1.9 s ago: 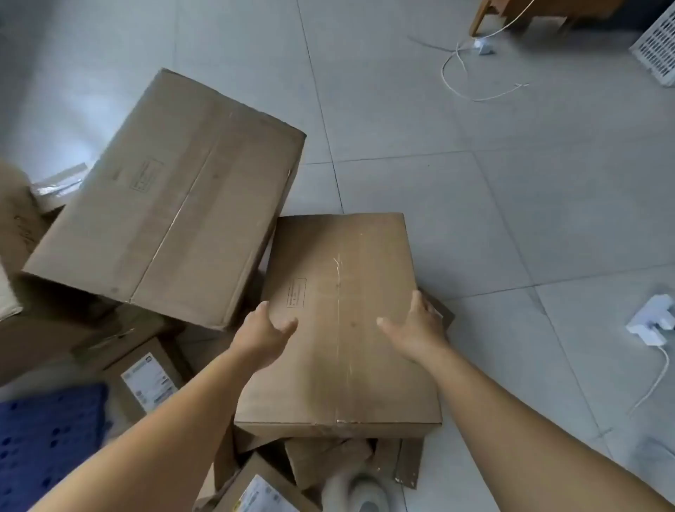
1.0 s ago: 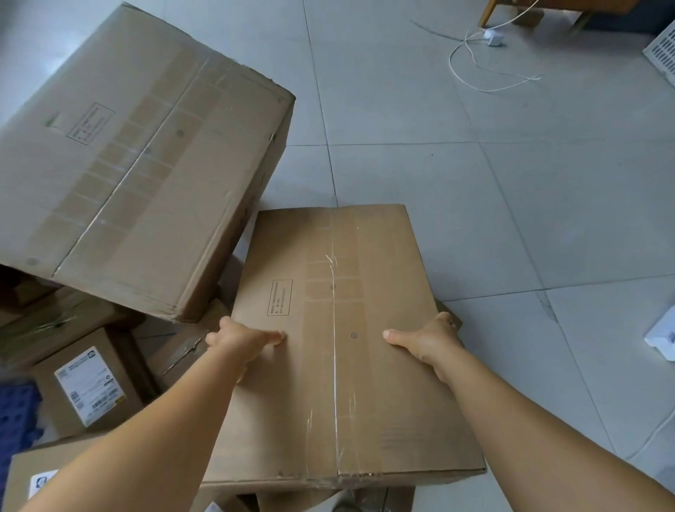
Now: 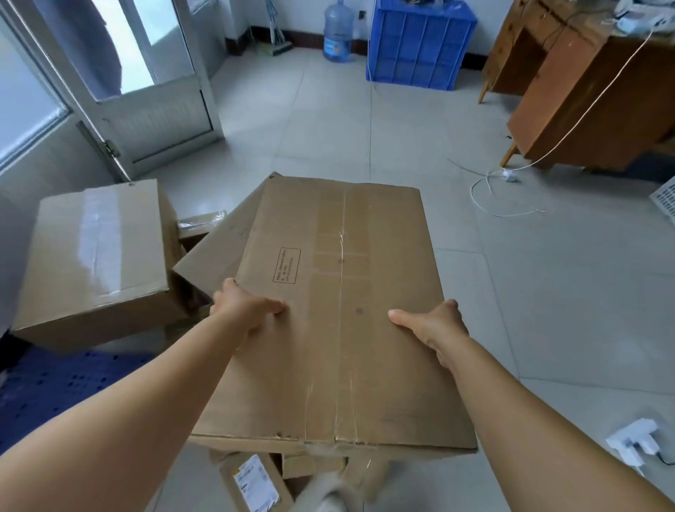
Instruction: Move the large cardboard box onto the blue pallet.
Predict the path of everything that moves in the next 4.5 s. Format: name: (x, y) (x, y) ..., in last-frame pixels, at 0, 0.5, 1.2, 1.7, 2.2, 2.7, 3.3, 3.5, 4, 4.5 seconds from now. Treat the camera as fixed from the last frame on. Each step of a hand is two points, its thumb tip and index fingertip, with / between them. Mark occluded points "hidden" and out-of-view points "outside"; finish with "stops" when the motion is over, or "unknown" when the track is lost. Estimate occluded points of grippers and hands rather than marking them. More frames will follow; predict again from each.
large taped cardboard box: (340, 315) (87, 406) outside hidden outside outside outside outside outside outside
left hand: (284, 303)/(243, 288) outside unknown
right hand: (390, 310)/(441, 304) (175, 368)/(269, 313) outside unknown

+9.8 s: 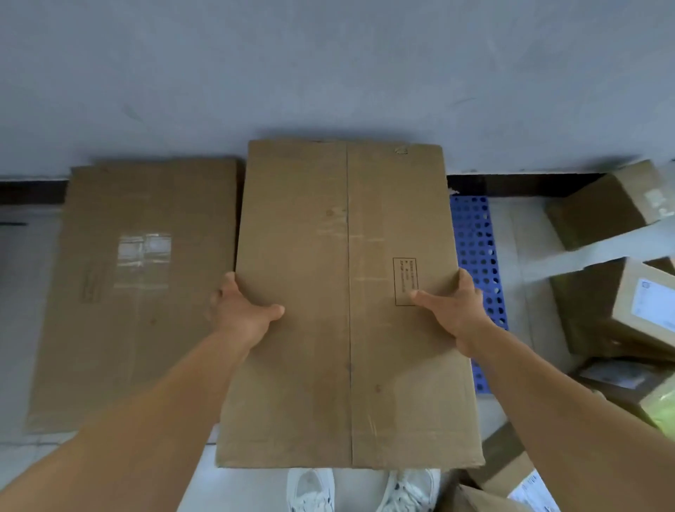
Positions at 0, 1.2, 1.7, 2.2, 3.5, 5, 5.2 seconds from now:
large taped cardboard box: (349, 301) (325, 282) (308, 284) stops
left hand: (291, 306)/(236, 278) (326, 393)/(336, 322) (376, 337)/(358, 275) outside outside outside outside
right hand: (409, 289)/(455, 267) (386, 369)/(417, 304) (424, 334)/(469, 305) outside outside outside outside

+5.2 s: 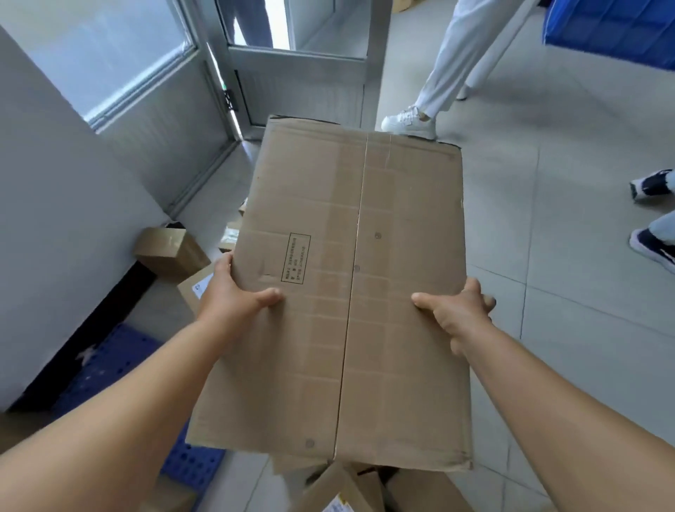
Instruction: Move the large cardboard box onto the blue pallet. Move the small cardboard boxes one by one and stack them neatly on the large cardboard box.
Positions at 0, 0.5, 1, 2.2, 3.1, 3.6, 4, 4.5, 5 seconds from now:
large taped cardboard box: (348, 293) (174, 355) (78, 431) (181, 367) (164, 379) (152, 384) (150, 397) stops
small cardboard box with white label: (335, 494) (335, 494) (335, 494) (335, 494) (335, 494) (335, 494) (335, 494) (335, 494) (388, 436)
left hand: (281, 289)/(244, 252) outside outside (66, 436)/(15, 462) (189, 430)/(159, 397) (181, 425)/(151, 398) (190, 392)/(159, 370) (258, 409)/(234, 377) (371, 429)/(351, 394)
right hand: (414, 292)/(454, 283) (193, 345)/(249, 307) (30, 413)/(90, 366) (133, 323)/(146, 292) (206, 365)/(229, 328) (199, 366)/(229, 332) (202, 365)/(237, 340) (288, 409)/(330, 383) (380, 438)/(404, 445)

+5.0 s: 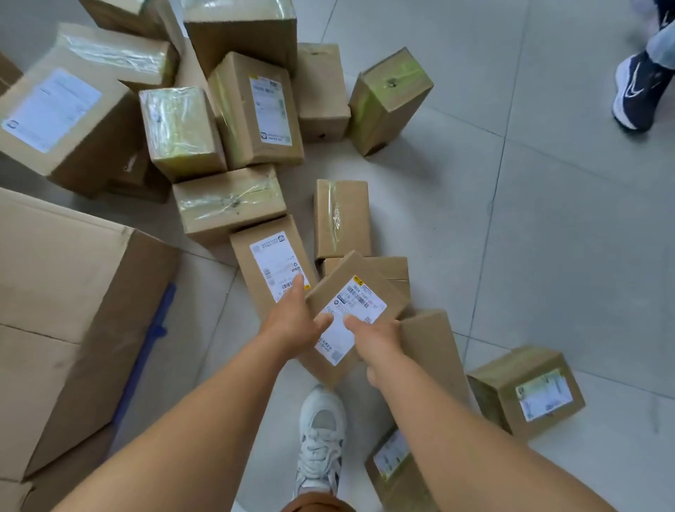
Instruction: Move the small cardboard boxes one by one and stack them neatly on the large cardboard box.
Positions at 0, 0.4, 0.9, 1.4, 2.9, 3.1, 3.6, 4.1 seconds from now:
small cardboard box with white label: (348, 317) (263, 292) (196, 296) (214, 294) hidden hidden hidden hidden
small cardboard box with white label: (274, 264) (274, 264) (274, 264) (290, 265) hidden hidden hidden hidden
left hand: (330, 310)/(299, 271) (253, 298)/(226, 280) (204, 318)/(172, 294) (222, 310)/(191, 289) unknown
right hand: (342, 319)/(371, 323) (270, 296)/(308, 268) (219, 311)/(240, 271) (277, 275)/(311, 250) unknown

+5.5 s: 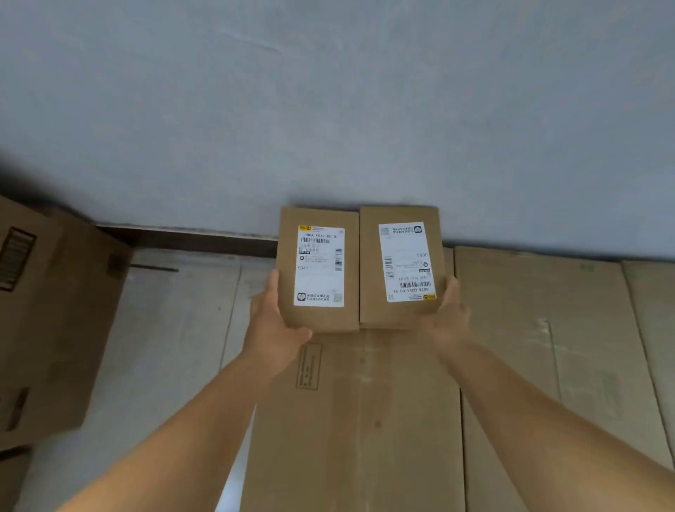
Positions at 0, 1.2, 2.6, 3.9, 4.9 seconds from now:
small cardboard box with white label: (320, 269) (427, 273) hidden hidden hidden
small cardboard box with white label: (403, 266) (555, 287) hidden hidden hidden
left hand: (309, 335)/(281, 271) (659, 434)/(557, 320) unknown
right hand: (404, 318)/(443, 278) outside unknown

